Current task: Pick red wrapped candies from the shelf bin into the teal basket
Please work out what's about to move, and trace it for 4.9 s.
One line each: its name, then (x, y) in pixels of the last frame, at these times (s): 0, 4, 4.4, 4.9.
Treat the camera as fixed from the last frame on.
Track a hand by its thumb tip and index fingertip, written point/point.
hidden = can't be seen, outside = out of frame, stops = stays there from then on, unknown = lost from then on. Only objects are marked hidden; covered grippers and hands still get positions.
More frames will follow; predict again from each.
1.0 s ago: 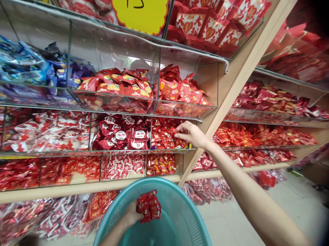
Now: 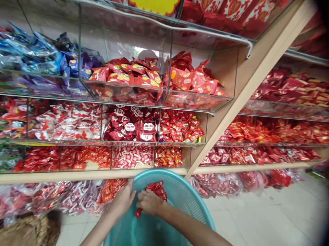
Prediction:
small red wrapped candy: hidden (198, 131) (153, 190) (144, 189)
left hand: (134, 190)/(134, 179) (128, 207)/(126, 196) (128, 205)/(127, 200) (129, 205)/(127, 202)
right hand: (139, 213)/(141, 208) (194, 128)/(192, 131) (154, 188)/(152, 193) (144, 189)/(143, 190)

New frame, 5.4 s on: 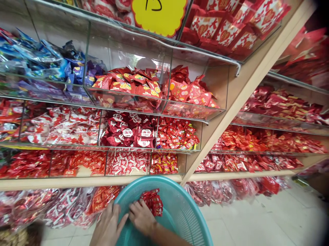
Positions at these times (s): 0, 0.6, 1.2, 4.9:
bunch of red wrapped candies: (152, 202) (147, 201) (148, 205) (150, 211)
left hand: (125, 214)/(120, 211) (135, 228)/(136, 205) (133, 243)/(138, 211) (136, 214)/(138, 213)
right hand: (129, 217)/(130, 213) (145, 213)/(140, 205) (150, 211)/(146, 205) (145, 202)/(146, 201)

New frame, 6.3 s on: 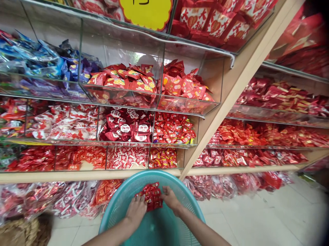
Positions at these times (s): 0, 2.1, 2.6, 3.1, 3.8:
small red wrapped candy: hidden hidden (177, 123) (169, 154) (135, 220)
right hand: (162, 195)/(160, 187) (178, 131)/(176, 124) (177, 127)/(174, 119) (168, 159)/(165, 147) (135, 218)/(133, 215)

